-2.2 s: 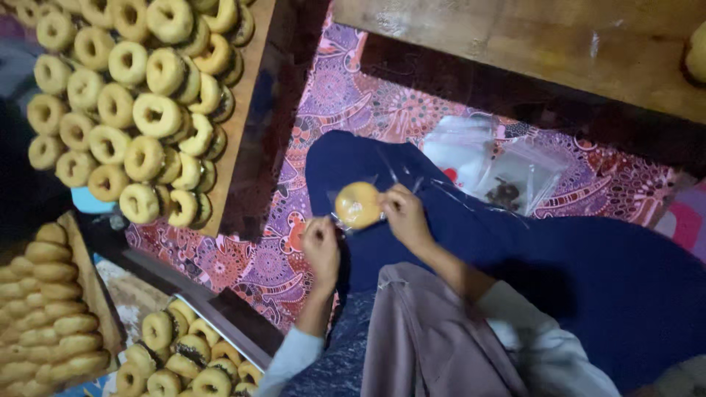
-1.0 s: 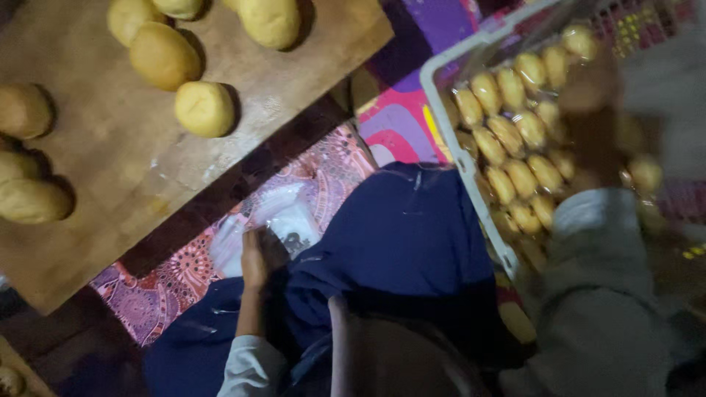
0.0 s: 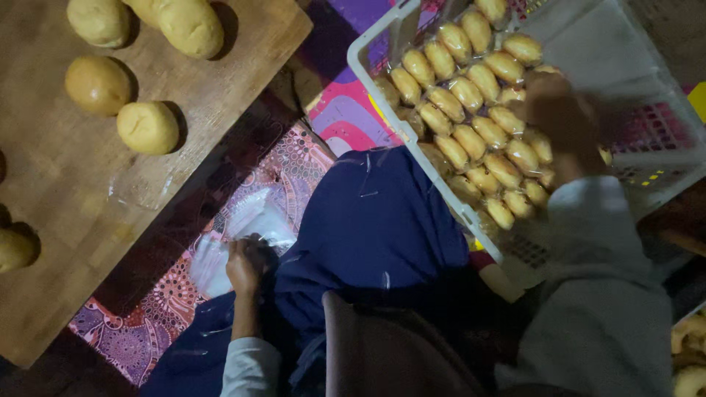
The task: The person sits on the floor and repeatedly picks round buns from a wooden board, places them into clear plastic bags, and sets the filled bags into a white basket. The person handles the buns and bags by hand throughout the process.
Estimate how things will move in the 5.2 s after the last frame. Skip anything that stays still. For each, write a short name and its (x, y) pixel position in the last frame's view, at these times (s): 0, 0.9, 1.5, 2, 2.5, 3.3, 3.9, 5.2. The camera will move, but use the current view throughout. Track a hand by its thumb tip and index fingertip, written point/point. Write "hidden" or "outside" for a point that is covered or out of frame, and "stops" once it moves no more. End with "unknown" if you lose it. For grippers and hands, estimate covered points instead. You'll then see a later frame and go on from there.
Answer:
round golden bun: hidden hidden hidden hidden hidden (16, 240) (16, 240) (126, 323)
clear printed plastic bag: hidden hidden hidden hidden (261, 250) (225, 283) (90, 361) (48, 390)
left hand: (255, 244)/(255, 242) (250, 249)/(245, 249) (247, 248)/(245, 248) (250, 252)/(247, 247) (263, 270)/(244, 253) (210, 284)/(202, 280) (63, 379)/(45, 381) outside/(48, 396)
right hand: (515, 100)/(529, 78) (510, 118)/(542, 83) (487, 114)/(518, 76) (498, 136)/(532, 93) (271, 240)/(267, 228) (230, 282)/(216, 269) (76, 344)/(78, 337) outside

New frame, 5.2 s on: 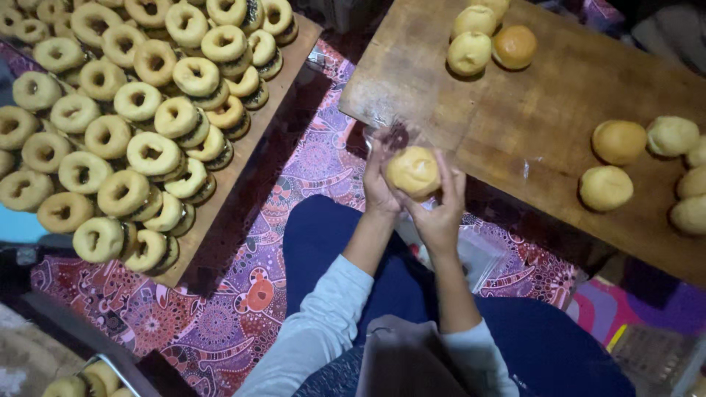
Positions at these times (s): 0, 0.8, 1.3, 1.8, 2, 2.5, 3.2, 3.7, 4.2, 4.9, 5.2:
round golden bun: (414, 172) (436, 162) (426, 181) (344, 277) (350, 275) (355, 263) (352, 253) (508, 290) (524, 303) stops
round golden bun: (469, 53) (469, 53) (469, 53) (469, 53) (469, 53) (469, 53) (469, 53) (469, 53) (469, 53) (469, 53) (464, 91)
clear printed plastic bag: (397, 143) (457, 155) (440, 186) (343, 270) (347, 272) (354, 259) (361, 248) (518, 284) hidden hidden hidden
clear printed plastic bag: hidden hidden hidden hidden hidden hidden (478, 258) (481, 257) (491, 239) (417, 118) (364, 110)
left hand: (373, 147)/(387, 141) (449, 202)/(436, 189) (451, 264)/(436, 212) (331, 246)/(337, 243) (334, 249)/(336, 240) (331, 256)/(329, 243) (348, 254)/(348, 259) (465, 250)/(468, 244) (486, 232)/(479, 208) (399, 116)/(394, 105) (329, 104)/(350, 97)
right hand: (400, 197)/(436, 163) (446, 193)/(470, 172) (432, 213)/(453, 185) (349, 264)/(355, 260) (344, 258)/(340, 245) (367, 273)/(363, 248) (386, 251)/(394, 249) (529, 252)/(533, 245) (492, 230)/(495, 225) (454, 101)/(451, 113) (459, 93)/(484, 53)

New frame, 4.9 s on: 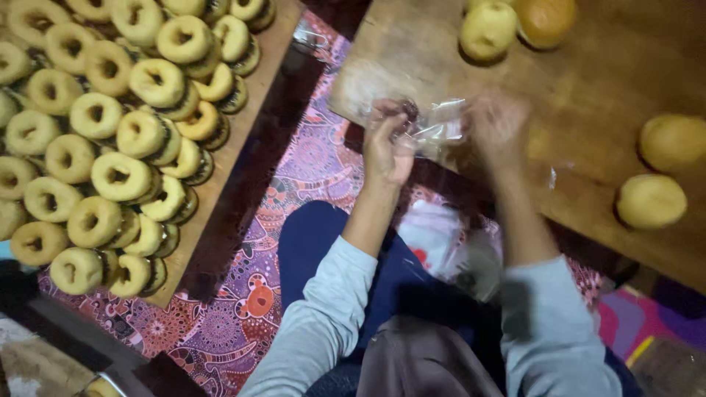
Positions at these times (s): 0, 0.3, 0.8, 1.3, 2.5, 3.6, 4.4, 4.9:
round golden bun: (487, 31) (480, 64) (400, 162) (412, 157) (332, 298) (386, 267) (540, 273) (540, 273)
clear printed plastic bag: (425, 121) (361, 106) (372, 131) (404, 152) (342, 283) (387, 265) (540, 273) (540, 273)
clear printed plastic bag: hidden hidden hidden hidden (487, 268) (487, 268) (484, 240) (435, 159)
left hand: (402, 114)/(397, 99) (320, 95)/(344, 85) (337, 135)/(365, 106) (416, 206)/(402, 191) (319, 283)/(321, 271) (380, 281)/(377, 282) (480, 226)/(473, 199) (429, 171)/(415, 145)
right hand: (472, 96)/(467, 109) (477, 75)/(512, 22) (389, 187)/(412, 145) (414, 187)/(436, 156) (372, 276)/(373, 252) (410, 272)/(416, 263) (495, 237)/(496, 225) (438, 192)/(437, 175)

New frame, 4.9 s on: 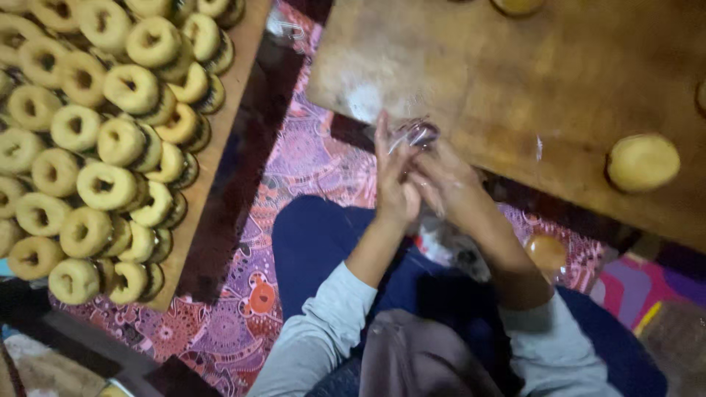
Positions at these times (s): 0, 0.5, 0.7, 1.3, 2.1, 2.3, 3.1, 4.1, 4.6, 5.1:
round golden bun: (530, 287) (530, 287) (530, 287) (530, 287) (530, 287) (530, 287) (530, 287) (530, 287) (531, 298) (582, 307)
round golden bun: (546, 253) (546, 253) (546, 253) (546, 253) (546, 253) (546, 253) (546, 253) (554, 272) outside outside
round golden bun: hidden (451, 22) (404, 123) (400, 133) (320, 302) (327, 290) (321, 259) outside outside outside
clear printed plastic bag: (530, 289) (530, 289) (530, 289) (530, 289) (530, 289) (530, 289) (530, 289) (530, 289) (530, 299) (581, 308)
clear printed plastic bag: (546, 253) (546, 253) (546, 253) (546, 253) (546, 253) (546, 253) (546, 253) (554, 272) outside outside
clear printed plastic bag: (417, 141) (328, 97) (331, 100) (402, 129) (324, 294) (332, 279) (322, 257) outside outside outside
left hand: (411, 153)/(394, 128) (292, 93)/(307, 86) (298, 101)/(314, 89) (425, 204)/(382, 171) (310, 268)/(312, 258) (306, 275)/(310, 264) (290, 275)/(295, 279) (552, 282)/(574, 264) (501, 295)/(553, 285) (568, 261)/(577, 294)
right hand: (422, 175)/(420, 158) (445, 28)/outside (403, 113)/(414, 79) (392, 159)/(423, 122) (315, 288)/(303, 273) (345, 244)/(336, 220) (350, 260)/(350, 258) outside outside outside/(655, 379)

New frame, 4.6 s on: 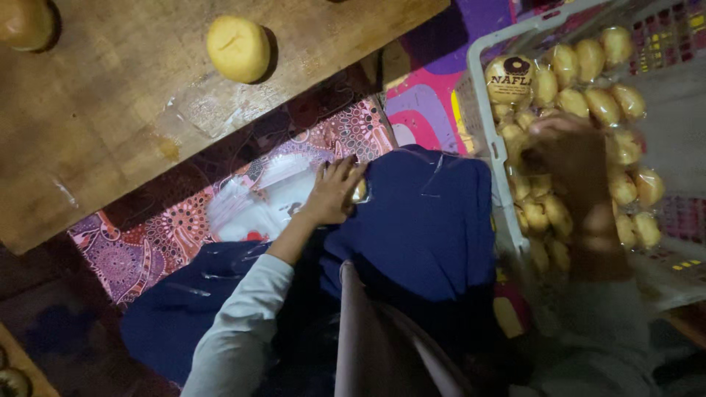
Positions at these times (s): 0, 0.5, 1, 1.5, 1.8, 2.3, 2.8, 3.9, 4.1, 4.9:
round golden bun: (356, 189) (351, 172) (566, 183) (524, 187) stops
round golden bun: (532, 152) (515, 143) stops
round golden bun: outside outside outside outside outside outside outside (57, 203) (69, 226) outside
clear printed plastic bag: (356, 190) (352, 174) (566, 183) (524, 187) stops
clear printed plastic bag: (532, 152) (515, 143) stops
clear printed plastic bag: hidden hidden (303, 184) (307, 184) (241, 208) (57, 183) (47, 207) (96, 164) (124, 191) (186, 365)
left hand: (351, 204)/(366, 160) (325, 146)/(370, 154) (334, 197)/(329, 195) (304, 198)/(306, 188) (208, 189)/(178, 172) (8, 197)/outside outside (171, 208)/(104, 215) (195, 239)/(177, 234) (155, 365)/(150, 356)
right hand: (525, 141)/(533, 133) (419, 233)/(413, 181) (542, 187)/(563, 154) (351, 174)/(357, 137) (233, 194)/(221, 184) (46, 159)/(64, 158) (34, 113)/outside (138, 191)/(101, 152) (149, 217)/(116, 182) (147, 373)/(119, 377)

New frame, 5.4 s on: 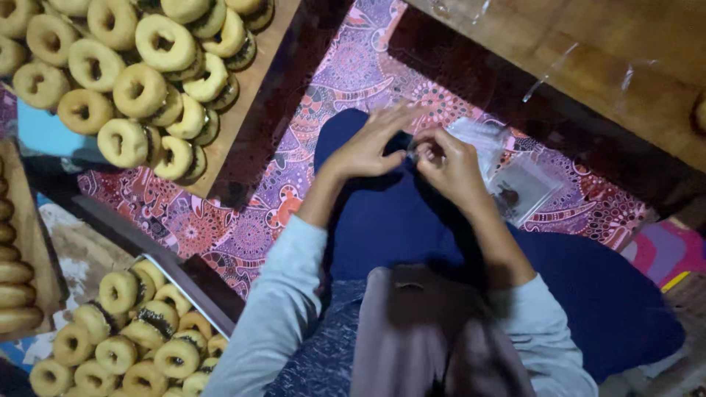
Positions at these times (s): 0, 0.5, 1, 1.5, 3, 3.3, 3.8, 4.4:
round golden bun: (382, 229) (389, 245) (356, 247) (364, 246) (466, 207) (555, 228) (559, 240) hidden
clear printed plastic bag: (413, 154) (388, 235) (367, 233) (362, 234) (463, 204) (554, 228) (559, 240) hidden
clear printed plastic bag: (518, 192) (518, 192) (518, 192) (518, 192) (518, 192) (514, 205) (538, 202) (618, 210)
left hand: (406, 162)/(421, 116) (374, 242)/(390, 219) (361, 214)/(359, 219) (316, 200)/(343, 189) (445, 219)/(442, 216) (511, 189)/(517, 181) (523, 203)/(538, 192) (613, 185)/(623, 176)
right hand: (422, 161)/(419, 146) (391, 203)/(385, 183) (418, 176)/(420, 154) (381, 217)/(378, 193) (472, 202)/(479, 186) (585, 210)/(590, 206) (547, 192)/(563, 182) (667, 207)/(675, 189)

